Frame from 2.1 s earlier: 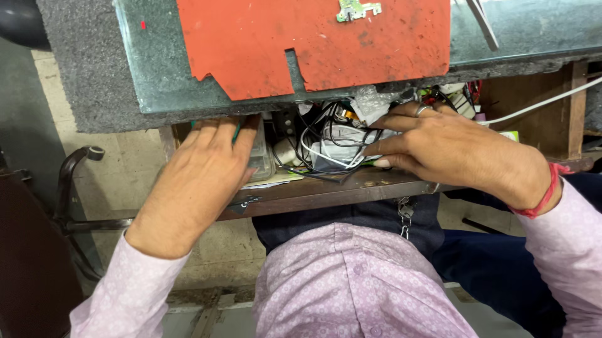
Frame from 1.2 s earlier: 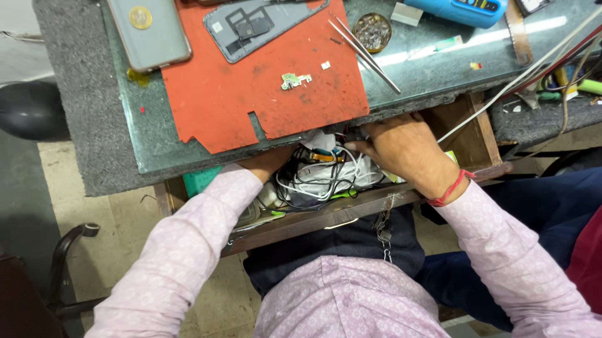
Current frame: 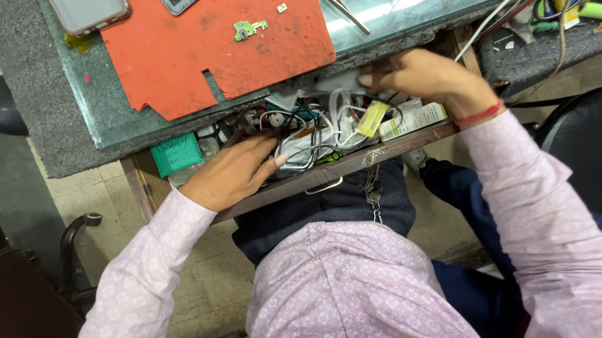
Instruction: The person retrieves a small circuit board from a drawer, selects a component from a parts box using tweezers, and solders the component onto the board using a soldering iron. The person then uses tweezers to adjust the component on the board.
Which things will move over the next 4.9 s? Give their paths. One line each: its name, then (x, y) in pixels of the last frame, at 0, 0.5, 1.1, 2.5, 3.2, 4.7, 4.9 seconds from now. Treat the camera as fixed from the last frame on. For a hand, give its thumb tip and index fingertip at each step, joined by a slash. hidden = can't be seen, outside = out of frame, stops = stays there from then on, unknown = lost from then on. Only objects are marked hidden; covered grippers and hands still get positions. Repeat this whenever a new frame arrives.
clear plastic parts box: hidden hidden hidden (296, 140) (175, 87) (159, 83) (153, 89)
tangle of black and white cables: (315, 136) (321, 138) (312, 147) hidden (298, 156) stops
left hand: (281, 161)/(272, 147) (294, 174)/(296, 168) (271, 181)/(268, 157) (265, 158)/(249, 119) (176, 113)/(170, 83) (169, 130)/(89, 71) (206, 161)/(87, 79)
right hand: (371, 85)/(365, 78) (375, 131)/(342, 78) (382, 97)/(407, 95) (344, 162)/(296, 113) (241, 159)/(219, 63) (191, 136)/(172, 55) (193, 136)/(174, 88)

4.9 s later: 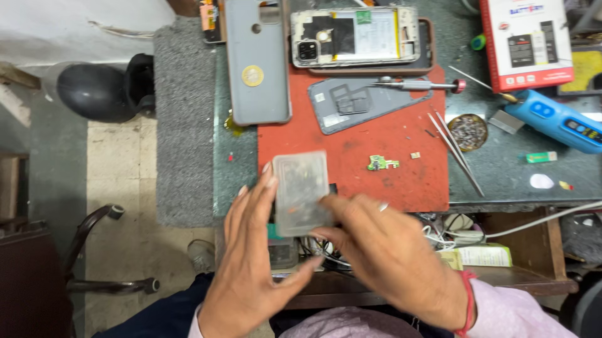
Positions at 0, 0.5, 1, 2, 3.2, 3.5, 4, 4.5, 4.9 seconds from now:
clear plastic parts box: (302, 192) (314, 208) (314, 209) (309, 198) stops
metal tweezers: (455, 152) (455, 152) (455, 152) (455, 152) (482, 208) (453, 219) (449, 225) (467, 238) (507, 230)
left hand: (317, 262)/(265, 181) (319, 234)/(303, 170) (319, 236)/(288, 162) (327, 231)/(275, 154) (318, 238)/(283, 160) (319, 238)/(282, 162) (315, 234)/(281, 162) (315, 233)/(279, 161) (314, 239)/(282, 165)
right hand: (320, 243)/(324, 202) (335, 241)/(314, 186) (344, 230)/(328, 181) (398, 216)/(382, 213) (530, 236)/(525, 235) (484, 242)/(465, 222) (470, 251)/(450, 220) (483, 253)/(477, 233) (476, 229)/(484, 224)

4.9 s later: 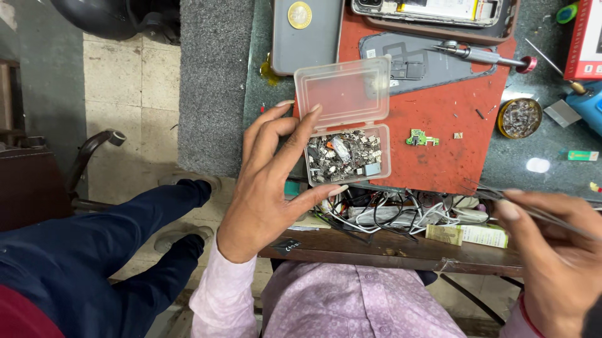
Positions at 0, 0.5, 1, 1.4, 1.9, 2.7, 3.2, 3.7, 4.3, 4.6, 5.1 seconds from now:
metal tweezers: (541, 214) (409, 216) (441, 186) (423, 183) (412, 188) (421, 184) (409, 189) (411, 189) (421, 189) (394, 191) (374, 194)
right hand: (508, 208)/(518, 204) (376, 195)/(380, 180) (393, 160)/(405, 153) (384, 160)/(393, 152) (381, 170)/(388, 162) (387, 167)/(392, 158) (379, 177)/(387, 166) (383, 173)/(388, 165) (385, 171)/(395, 162) (370, 177)/(373, 171) (349, 183)/(353, 174)

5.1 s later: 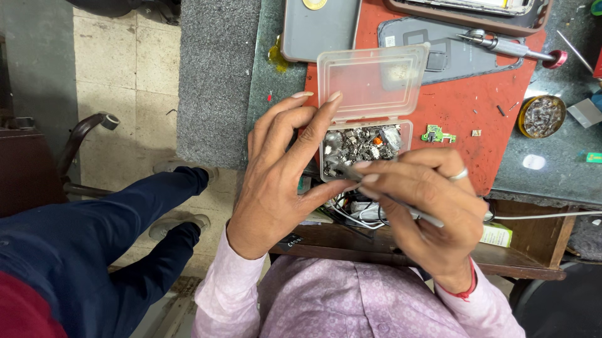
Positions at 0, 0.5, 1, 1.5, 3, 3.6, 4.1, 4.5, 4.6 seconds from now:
metal tweezers: (390, 194) (430, 184) (397, 195) (416, 186) (405, 190) (398, 197) (406, 192) (442, 156) (442, 155)
right hand: (365, 182)/(372, 174) (403, 169)/(415, 164) (380, 191)/(390, 182) (396, 175)/(403, 167) (383, 184)/(392, 175) (380, 194)/(386, 183) (386, 186)/(397, 176) (431, 160)/(433, 150) (435, 160)/(438, 148)

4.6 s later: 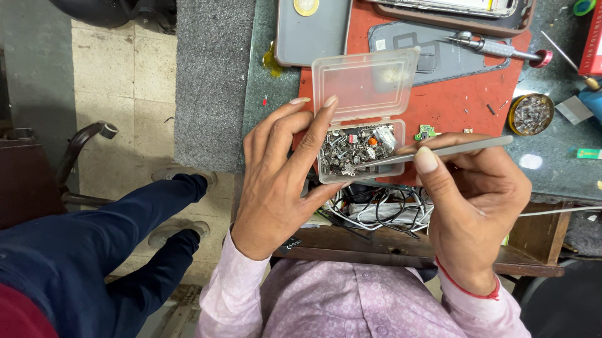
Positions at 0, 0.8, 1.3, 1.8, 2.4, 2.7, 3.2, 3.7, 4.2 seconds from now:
clear plastic parts box: (361, 150) (407, 150) (422, 170) (406, 255) (357, 235) (333, 225) (310, 220) (299, 218) (315, 228)
metal tweezers: (433, 153) (568, 127) (480, 189) (425, 203) (376, 186) (351, 181) (332, 183) (314, 174) (317, 189)
small silver connector: (349, 170) (448, 117) stops
left hand: (349, 188)/(331, 102) (353, 184)/(363, 124) (382, 196)/(412, 149) (367, 222)/(393, 170) (266, 223)/(267, 223) (270, 213)/(267, 210) (269, 199)/(266, 195) (265, 210)/(274, 201) (276, 250)/(303, 223)
right hand: (426, 158)/(429, 147) (589, 119)/(587, 119) (486, 188)/(496, 165) (405, 225)/(413, 185) (364, 211)/(385, 230) (342, 203)/(363, 221) (314, 208)/(328, 216) (308, 197)/(324, 196) (320, 211)/(325, 197)

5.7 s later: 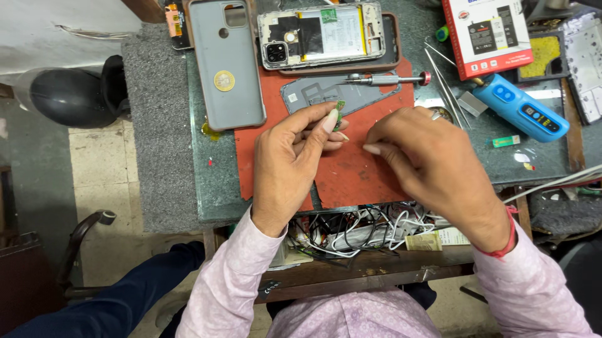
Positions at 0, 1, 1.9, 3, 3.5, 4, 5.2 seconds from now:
small green circuit board: (339, 115) (349, 127) (354, 133) (356, 135) (357, 135) (357, 136) (360, 141)
left hand: (330, 120)/(339, 105) (339, 131)/(348, 107) (342, 142)/(350, 115) (345, 145)/(351, 117) (345, 145)/(351, 117) (344, 144)/(352, 118) (350, 137)/(354, 123)
right hand: (375, 149)/(376, 141) (368, 132)/(367, 119) (365, 134)/(370, 119) (364, 137)/(368, 120) (365, 136)/(368, 122) (366, 138)/(370, 123) (370, 145)/(376, 128)

